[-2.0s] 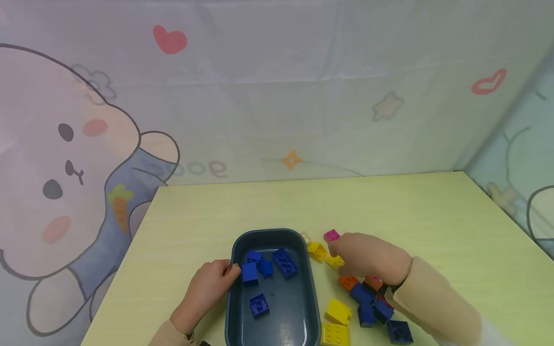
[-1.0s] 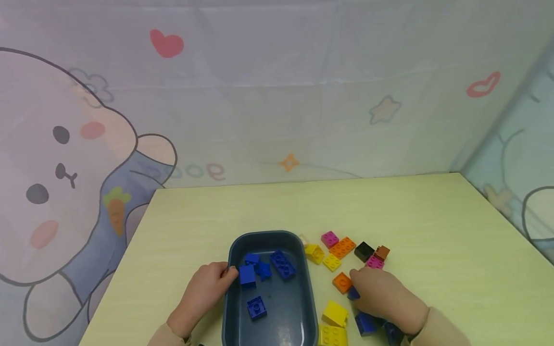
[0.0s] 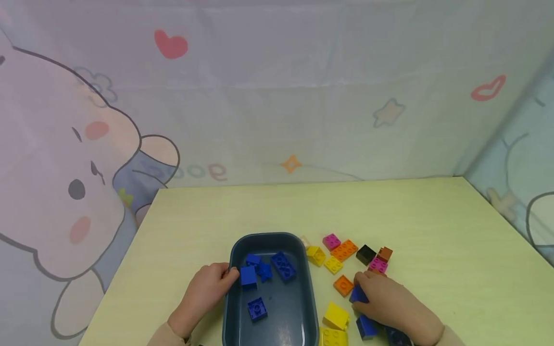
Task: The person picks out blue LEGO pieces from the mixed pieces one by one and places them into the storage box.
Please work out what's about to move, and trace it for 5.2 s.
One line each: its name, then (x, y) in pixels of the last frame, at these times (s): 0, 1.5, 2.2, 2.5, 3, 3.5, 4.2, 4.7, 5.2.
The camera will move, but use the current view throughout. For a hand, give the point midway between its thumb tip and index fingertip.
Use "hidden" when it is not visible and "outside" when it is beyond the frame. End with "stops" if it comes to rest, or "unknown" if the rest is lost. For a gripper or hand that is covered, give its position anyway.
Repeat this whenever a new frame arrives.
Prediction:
blue rectangular brick: (358, 294) (289, 258) (266, 269) (267, 271) (278, 294) stops
right hand: (354, 289) (292, 253) (272, 265) (273, 267) (279, 274) (280, 274) (309, 251) (333, 256) (348, 284)

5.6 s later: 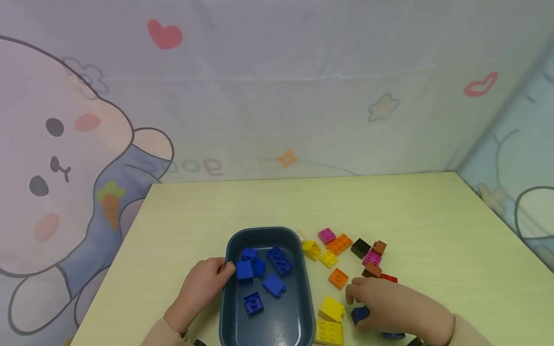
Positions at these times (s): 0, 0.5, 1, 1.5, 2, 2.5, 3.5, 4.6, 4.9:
small blue brick: (361, 316) (360, 319) (359, 318) (364, 302) (367, 276) (321, 272) (251, 299) hidden hidden
right hand: (352, 306) (354, 311) (353, 308) (357, 299) (358, 275) (319, 269) (259, 291) (259, 316) (257, 315)

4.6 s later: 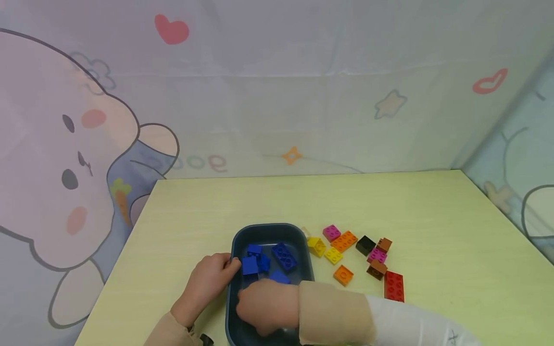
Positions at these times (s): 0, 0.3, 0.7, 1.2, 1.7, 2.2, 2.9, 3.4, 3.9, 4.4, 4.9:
right hand: (264, 312) (262, 310) (257, 309) (257, 309) (258, 309) (266, 297) (332, 266) (364, 265) (367, 290) (373, 297) (373, 297)

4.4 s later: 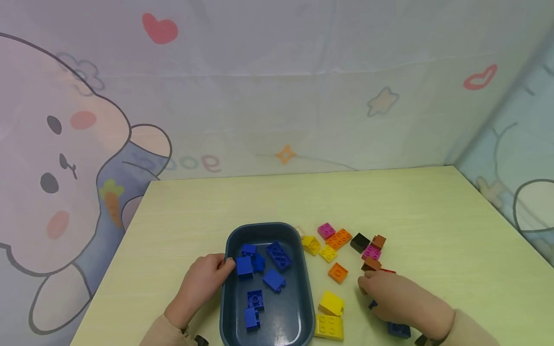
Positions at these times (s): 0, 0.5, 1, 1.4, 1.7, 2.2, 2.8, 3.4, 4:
narrow blue brick: (374, 306) (374, 305) (374, 306) (375, 305) (380, 296) (385, 262) (352, 254) (278, 259) hidden
right hand: (368, 294) (368, 295) (369, 296) (371, 296) (376, 289) (380, 262) (348, 254) (287, 251) (275, 281)

